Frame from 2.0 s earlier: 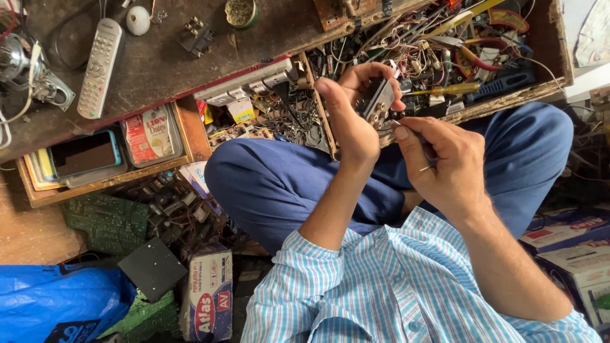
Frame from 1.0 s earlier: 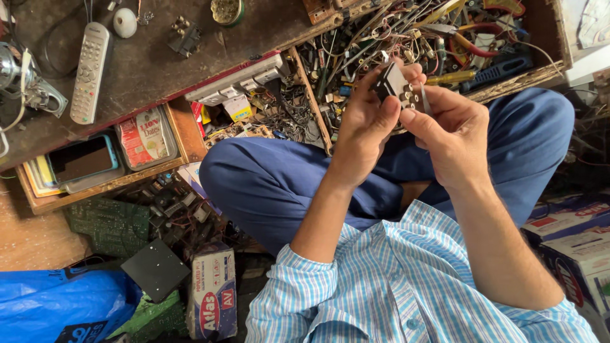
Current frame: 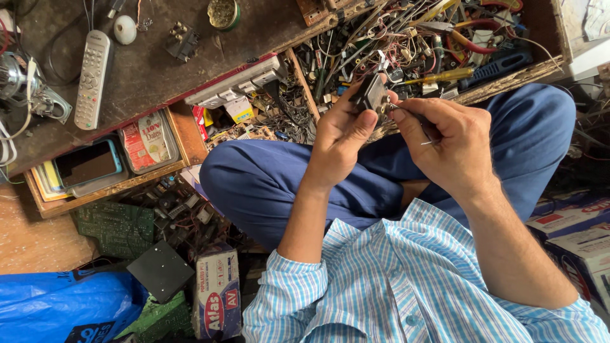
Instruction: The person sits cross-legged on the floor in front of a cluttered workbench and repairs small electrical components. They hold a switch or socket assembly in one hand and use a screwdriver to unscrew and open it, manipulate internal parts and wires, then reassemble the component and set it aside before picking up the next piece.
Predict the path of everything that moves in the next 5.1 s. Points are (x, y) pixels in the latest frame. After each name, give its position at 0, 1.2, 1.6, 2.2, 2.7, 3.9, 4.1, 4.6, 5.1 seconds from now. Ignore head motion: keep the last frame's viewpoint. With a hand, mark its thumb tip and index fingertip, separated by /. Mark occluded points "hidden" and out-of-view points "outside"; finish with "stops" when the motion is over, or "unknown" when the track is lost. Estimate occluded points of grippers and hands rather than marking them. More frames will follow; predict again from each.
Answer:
black switch assembly: (373, 95) hidden (260, 19) stops
metal tweezers: (426, 124) (427, 86) (412, 83) (409, 108) (388, 99) (373, 98) (375, 97) (383, 94) (384, 92)
red and yellow handled pliers: (457, 32) (457, 32) (457, 32) (457, 32) (457, 32) (514, 20) (533, 12) (459, 115) (439, 118)
short thin silver wire: (413, 126) (406, 110) (390, 99) (390, 89) hidden hidden hidden hidden hidden
left hand: (373, 114)/(380, 81) (281, 17)/outside (375, 99)/(376, 66) (401, 94)/(411, 93) (386, 97)/(396, 81) (385, 101)/(371, 94) (391, 98)/(376, 105) (389, 107)/(383, 87) (386, 110)/(378, 84)
right hand: (397, 112)/(398, 104) (415, 118)/(428, 89) (402, 110)/(407, 88) (404, 108)/(406, 104) (392, 122)/(380, 140) (516, 37)/(519, 17) outside (453, 126)/(440, 118) (427, 117)/(435, 81)

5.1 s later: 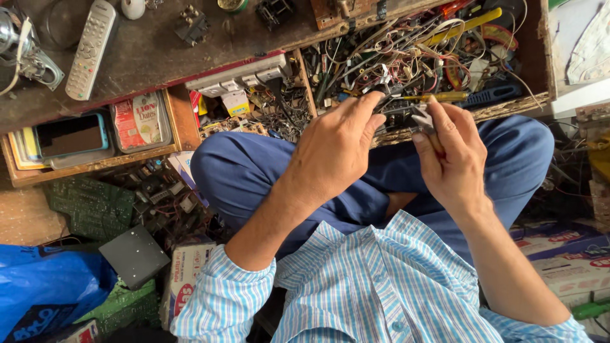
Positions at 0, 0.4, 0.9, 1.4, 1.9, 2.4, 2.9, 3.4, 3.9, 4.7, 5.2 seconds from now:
metal tweezers: (383, 103) (388, 109) (387, 115) (370, 100) (380, 116) (382, 122) (383, 99) (389, 106) (390, 112) (373, 101) (386, 109)
red and yellow handled pliers: (431, 133) (425, 132) (417, 138) (427, 133) (405, 139) (402, 136) (438, 126) (421, 135) (418, 137) (431, 134) (419, 138)
left hand: (383, 119)/(379, 94) (383, 124)/(379, 105) (381, 128)/(380, 111) (367, 110)/(360, 97) (374, 123)/(369, 116) (382, 119)/(380, 116) (379, 110)/(377, 89) (384, 113)/(377, 110) (391, 125)/(382, 109) (370, 105)/(369, 86) (383, 114)/(375, 104)
right hand: (419, 132)/(431, 99) (413, 132)/(420, 108) (398, 139)/(401, 139) (418, 131)/(422, 115) (391, 138)/(397, 106) (385, 135)/(391, 118) (422, 133)/(414, 122) (408, 142)/(414, 115) (402, 139)/(411, 127) (418, 133)/(420, 115) (407, 138)/(410, 113)

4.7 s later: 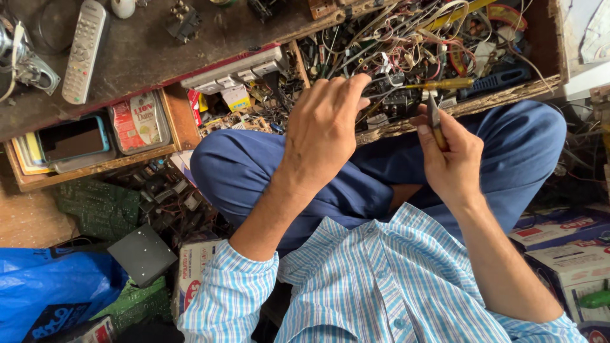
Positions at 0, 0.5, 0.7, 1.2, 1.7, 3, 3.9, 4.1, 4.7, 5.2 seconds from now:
metal tweezers: (373, 92) (386, 99) (387, 103) (387, 106) (395, 112) (391, 109) (382, 100) (380, 105) (393, 92) (273, 52)
red and yellow handled pliers: (436, 124) (423, 129) (416, 126) (408, 129) (406, 127) (401, 120) (431, 105) (428, 112) (438, 105) (386, 141)
left hand: (370, 96)/(368, 76) (383, 105)/(375, 96) (378, 117)/(388, 93) (374, 114)/(372, 90) (388, 117)/(383, 97) (379, 119)/(375, 109) (331, 107)/(321, 92) (363, 123)/(370, 113) (382, 110)/(379, 85) (270, 56)/(287, 48)
right hand: (421, 123)/(423, 104) (411, 128)/(413, 102) (407, 126)/(411, 96) (394, 125)/(403, 89) (376, 137)/(388, 105) (387, 114)/(385, 90) (389, 105)/(420, 121) (396, 97)/(422, 116) (402, 97)/(420, 111) (383, 139)/(374, 140)

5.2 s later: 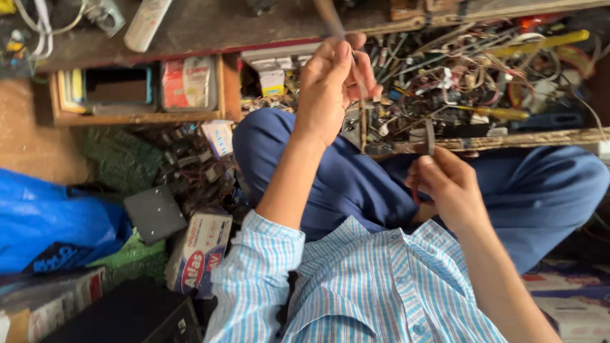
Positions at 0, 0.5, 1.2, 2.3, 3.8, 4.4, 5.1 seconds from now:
metal tweezers: (345, 46) (305, 34) (311, 41) (308, 42) (418, 120) (426, 123) (406, 154)
red and yellow handled pliers: (427, 157) (408, 119) (316, 41) (300, 28) (460, 106) stops
left hand: (341, 48)/(359, 44) (292, 38)/(305, 41) (304, 58)/(307, 76) (290, 64)/(298, 70) (415, 127)/(411, 110) (435, 123)/(421, 117) (394, 138)/(405, 139)
right hand: (424, 155)/(414, 154) (418, 124)/(408, 110) (332, 49)/(326, 39) (316, 14)/outside (438, 141)/(434, 122) (443, 128)/(443, 126) (405, 173)/(408, 160)

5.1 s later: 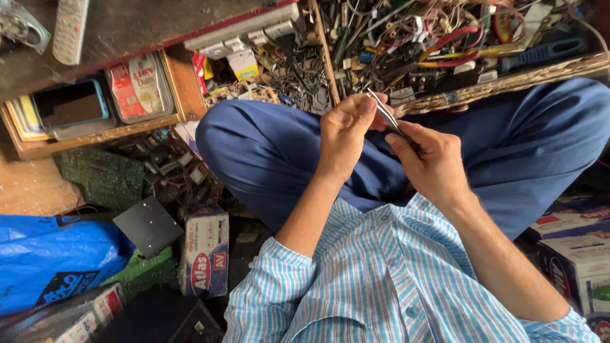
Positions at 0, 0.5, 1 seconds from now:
metal tweezers: (389, 118) (387, 129) (529, 53)
left hand: (371, 102)/(385, 101) (379, 114)/(385, 119) (376, 143)/(379, 140)
right hand: (390, 139)/(392, 123) (387, 151)/(389, 131) (531, 89)/(521, 96)

